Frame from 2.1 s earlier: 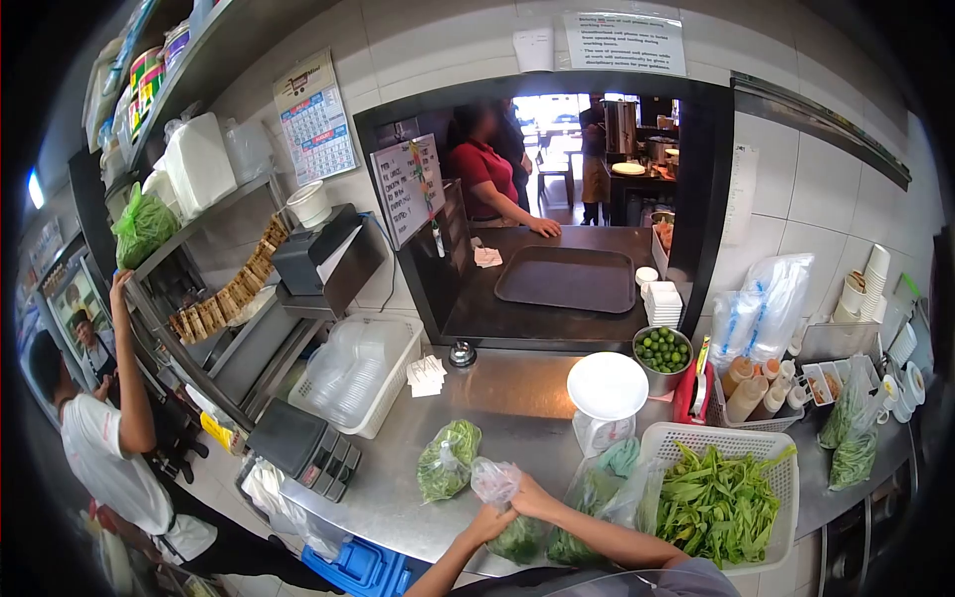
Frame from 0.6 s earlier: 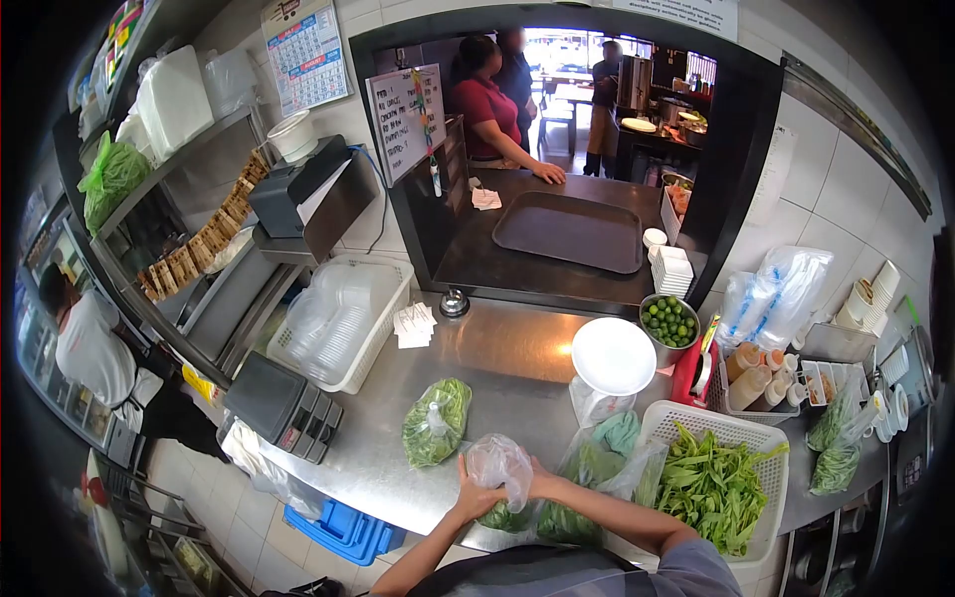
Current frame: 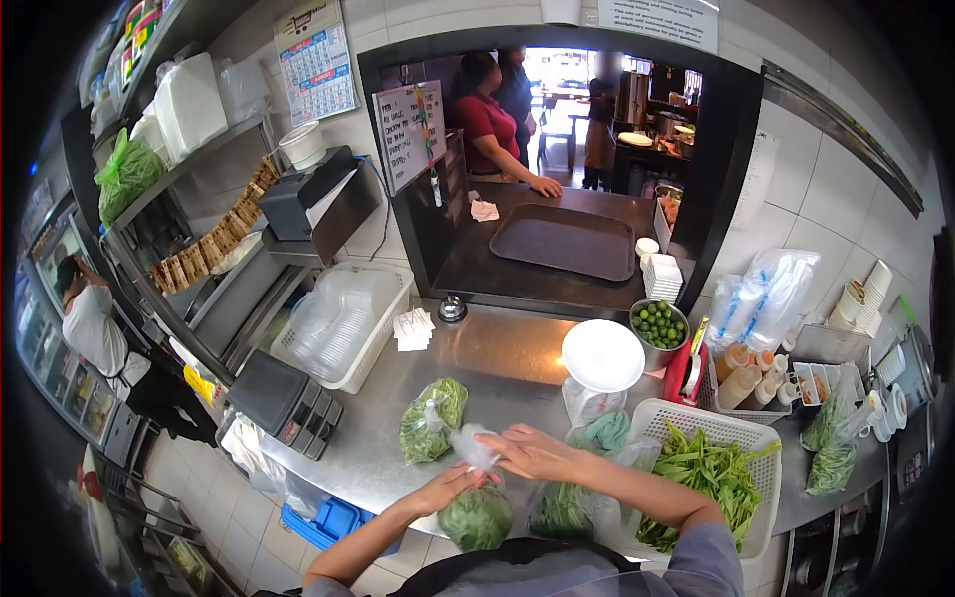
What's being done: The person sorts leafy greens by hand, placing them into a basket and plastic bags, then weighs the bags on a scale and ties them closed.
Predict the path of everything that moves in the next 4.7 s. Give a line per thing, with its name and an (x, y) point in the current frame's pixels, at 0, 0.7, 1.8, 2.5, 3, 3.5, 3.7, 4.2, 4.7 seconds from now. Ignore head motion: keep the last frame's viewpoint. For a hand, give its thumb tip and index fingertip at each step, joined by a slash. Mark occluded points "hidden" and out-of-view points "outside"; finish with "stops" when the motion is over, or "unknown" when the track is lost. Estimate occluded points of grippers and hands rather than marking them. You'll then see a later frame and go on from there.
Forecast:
clear plastic bag of leafy greens: (476, 510) (494, 408) (501, 472) (498, 492) (498, 499) (491, 496) (493, 496) (495, 494) (493, 418)
left hand: (481, 477)/(493, 481) (433, 403)/(414, 409) (483, 449)/(484, 434) (481, 464)/(487, 458) (487, 470)/(490, 465) (483, 463)/(492, 464) (479, 460)/(488, 457) (486, 464)/(494, 472) (493, 454)/(474, 417)
right hand: (503, 461)/(481, 441) (473, 475)/(455, 485) (498, 454)/(490, 447) (478, 472)/(485, 452) (491, 470)/(497, 454) (491, 471)/(489, 458) (493, 468)/(490, 462) (491, 441)/(488, 436) (547, 466)/(548, 430)

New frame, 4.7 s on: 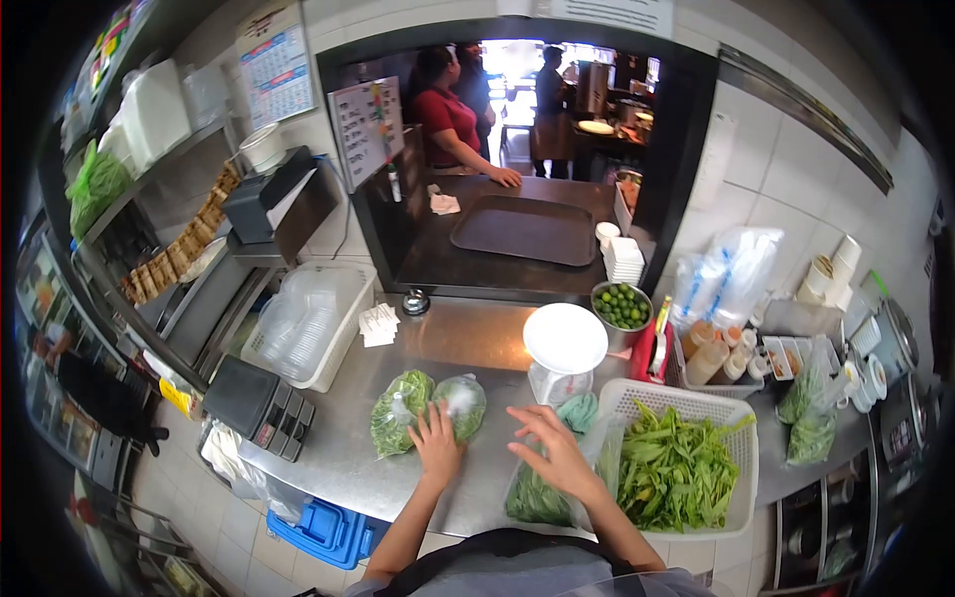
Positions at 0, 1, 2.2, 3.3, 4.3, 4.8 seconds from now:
clear plastic bag of leafy greens: (812, 434) (808, 434) (452, 473) (461, 459) (478, 471) (456, 468)
left hand: (464, 442)/(442, 406) (605, 398)/(584, 368) (469, 480)/(473, 468) (423, 500)/(433, 490) (451, 501)/(453, 493) (399, 494)/(380, 485)
right hand: (513, 448)/(511, 412) (821, 415)/(828, 393) (532, 468)/(504, 458) (464, 474)/(441, 469) (453, 499)/(442, 498) (521, 446)/(531, 427)

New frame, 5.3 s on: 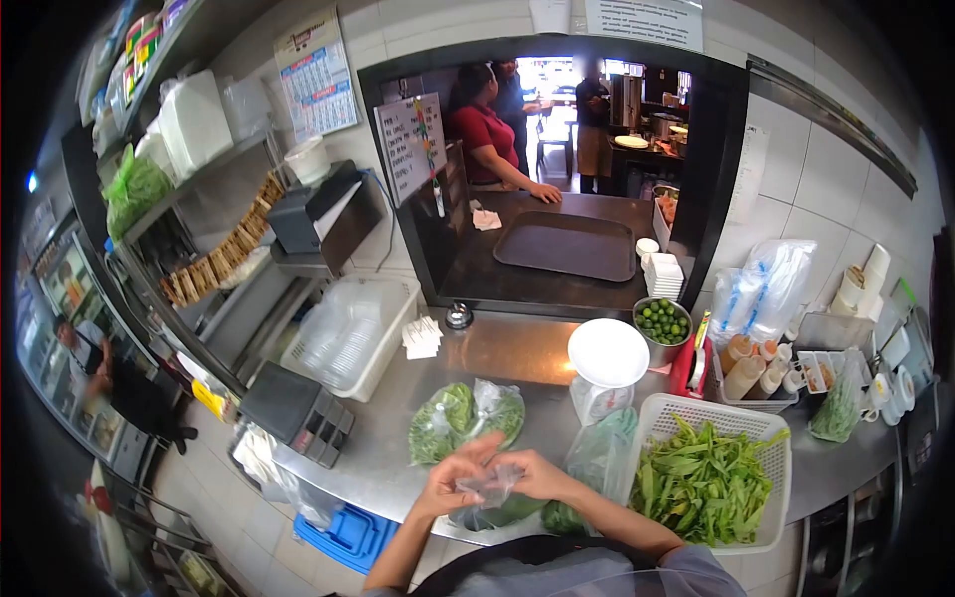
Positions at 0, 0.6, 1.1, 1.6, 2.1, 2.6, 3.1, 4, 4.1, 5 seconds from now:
clear plastic bag of leafy greens: (494, 503) (496, 506) (518, 507) (507, 486) (518, 484) (515, 491) (520, 482) (525, 481) (525, 480) (465, 489)
left hand: (488, 515)/(493, 487) (514, 480)/(507, 457) (526, 522)/(529, 489) (511, 488)/(504, 452) (525, 485)/(532, 459) (524, 492)/(528, 468) (526, 494)/(529, 466) (530, 494)/(532, 479) (533, 493)/(532, 477) (489, 470)/(495, 470)
right hand: (492, 493)/(483, 472) (498, 492)/(489, 472) (488, 508)/(474, 497) (470, 477)/(465, 470) (504, 473)/(501, 461) (496, 484)/(491, 472) (505, 499)/(497, 474) (508, 506)/(500, 486) (507, 508)/(496, 489) (515, 444)/(490, 432)

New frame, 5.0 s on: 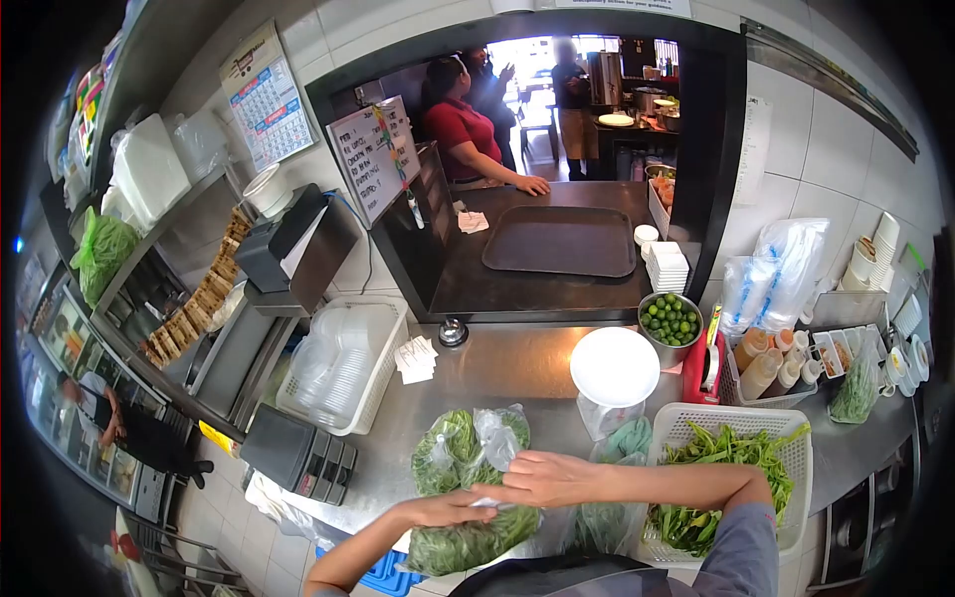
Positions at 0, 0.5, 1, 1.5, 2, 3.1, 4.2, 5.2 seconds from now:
clear plastic bag of leafy greens: (470, 537) (464, 518) (435, 497) (466, 572) (508, 506) (529, 508) (527, 502) (535, 495)
left hand: (493, 514)/(501, 508) (476, 499)/(472, 487) (407, 462)/(407, 452) (447, 546)/(450, 536) (497, 488)/(500, 477) (506, 493)/(507, 486) (507, 484)/(511, 485) (519, 492)/(519, 491)
right hand: (518, 489)/(489, 482) (546, 485)/(554, 487) (480, 485)/(468, 465) (487, 529)/(498, 508) (527, 468)/(498, 479) (505, 502)/(511, 480) (509, 485)/(518, 465) (521, 492)/(531, 485)

